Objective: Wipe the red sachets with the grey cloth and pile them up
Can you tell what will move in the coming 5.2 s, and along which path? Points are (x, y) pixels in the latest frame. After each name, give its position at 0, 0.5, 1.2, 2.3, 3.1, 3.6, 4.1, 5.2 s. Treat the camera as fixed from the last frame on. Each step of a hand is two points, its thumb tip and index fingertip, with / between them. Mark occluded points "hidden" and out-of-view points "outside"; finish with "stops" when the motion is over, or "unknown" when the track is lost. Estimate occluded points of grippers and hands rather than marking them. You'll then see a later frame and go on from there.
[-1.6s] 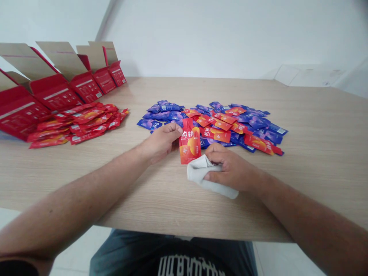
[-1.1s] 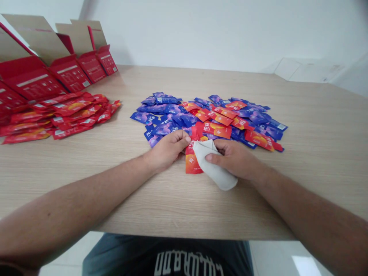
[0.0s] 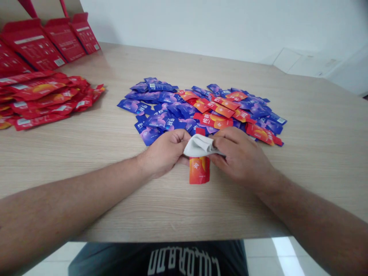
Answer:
red sachet: (200, 163) (197, 165) (197, 152) (197, 161) (195, 156) (195, 155) (195, 154) (196, 161)
grey cloth: (200, 146) (199, 150) (195, 172) (204, 146) (196, 186) (196, 180) (197, 172) (205, 145)
right hand: (208, 155)/(207, 150) (208, 156)/(208, 152) (208, 166)/(205, 166) (207, 155)/(213, 151) (207, 175)/(205, 174) (208, 172)/(207, 172) (208, 169)/(208, 167) (210, 152)/(211, 148)

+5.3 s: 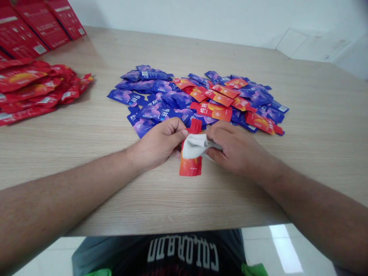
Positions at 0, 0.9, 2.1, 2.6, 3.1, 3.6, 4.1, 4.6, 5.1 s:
red sachet: (191, 160) (192, 154) (188, 152) stops
grey cloth: (197, 146) (202, 138) (191, 176) (192, 174) (191, 181) (191, 182) (190, 183) (191, 185) (190, 181)
right hand: (207, 149)/(206, 146) (208, 144)/(208, 140) (204, 164)/(202, 165) (205, 163)/(204, 165) (205, 166)/(202, 168) stops

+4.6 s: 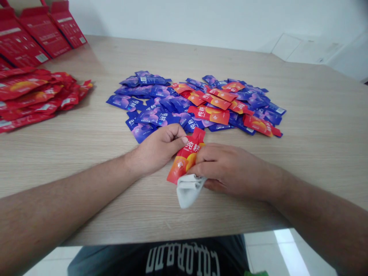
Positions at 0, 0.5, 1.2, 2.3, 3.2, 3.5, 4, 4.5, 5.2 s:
red sachet: (186, 156) (185, 156) (188, 161) (186, 164) (186, 150) (182, 151) (173, 162) (194, 154) (194, 153)
grey cloth: (189, 189) (188, 186) (198, 141) (196, 147) (196, 173) (226, 140) (209, 159) (219, 148) (221, 146)
left hand: (190, 141)/(185, 144) (190, 141)/(184, 143) (190, 140)/(183, 144) (190, 140)/(184, 144) (189, 136)/(181, 138) (187, 131)/(180, 132) (195, 145)/(193, 157) (189, 133)/(186, 142) (191, 142)/(184, 148)
right hand: (203, 173)/(199, 174) (202, 172)/(200, 173) (204, 150)/(207, 148) (203, 154)/(207, 152) (204, 172)/(205, 169) (224, 139)/(211, 126) (202, 166)/(191, 151) (210, 145)/(203, 137) (209, 138)/(208, 133)

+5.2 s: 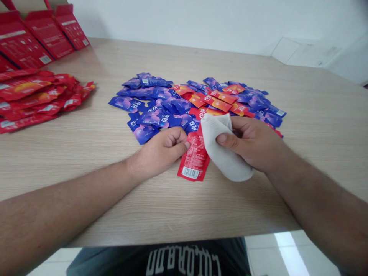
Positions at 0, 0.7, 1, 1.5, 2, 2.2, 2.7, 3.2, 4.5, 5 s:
red sachet: (195, 155) (194, 160) (191, 165) (194, 159) (190, 165) (190, 166) (190, 163) (191, 143) stops
grey cloth: (223, 147) (204, 139) (196, 154) (208, 135) (197, 150) (196, 154) (197, 150) (193, 156) (189, 175) (188, 174)
left hand: (192, 144)/(186, 149) (193, 147)/(186, 151) (192, 145)/(186, 149) (194, 148)/(185, 151) (192, 145)/(186, 149) (192, 144)/(186, 148) (190, 140)/(184, 145) (187, 138)/(181, 142) (187, 138)/(181, 142) (188, 139)/(184, 144)
right hand: (211, 140)/(209, 135) (208, 149)/(213, 147) (206, 155)/(210, 155) (209, 143)/(217, 144) (205, 155)/(211, 155) (205, 157)/(208, 155) (204, 159)/(205, 156) (203, 162)/(205, 158) (202, 166)/(201, 165) (203, 165)/(201, 165)

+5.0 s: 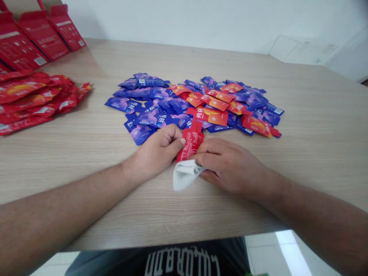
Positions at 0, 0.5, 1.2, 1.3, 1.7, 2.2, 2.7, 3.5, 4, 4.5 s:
red sachet: (190, 143) (191, 139) (189, 144) (189, 161) (190, 160) (188, 161) (188, 149) (186, 164) (190, 144) (190, 144)
grey cloth: (186, 174) (193, 153) (192, 156) (199, 143) (202, 136) (197, 144) (186, 177) (194, 150) (192, 159) (191, 160)
left hand: (186, 139)/(182, 144) (188, 141)/(183, 147) (189, 144)/(183, 149) (190, 144)/(184, 149) (190, 147)/(183, 151) (188, 143)/(182, 148) (186, 141)/(181, 145) (187, 141)/(181, 145) stops
right hand: (200, 165)/(199, 165) (204, 156)/(204, 154) (205, 154)/(206, 152) (206, 148)/(210, 147) (207, 143)/(214, 142) (204, 152)/(210, 151) (200, 167)/(200, 166) (204, 154)/(207, 153) stops

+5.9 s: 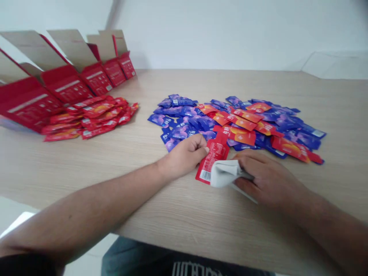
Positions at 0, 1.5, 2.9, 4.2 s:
grey cloth: (225, 173) (219, 176) (212, 177) (235, 181)
red sachet: (206, 109) (206, 109) hidden (214, 157)
left hand: (209, 148)/(204, 152) (133, 100)/(134, 100) unknown
right hand: (232, 178)/(233, 177) (228, 178)/(227, 177) (221, 181)/(220, 176) (225, 175)/(228, 171)

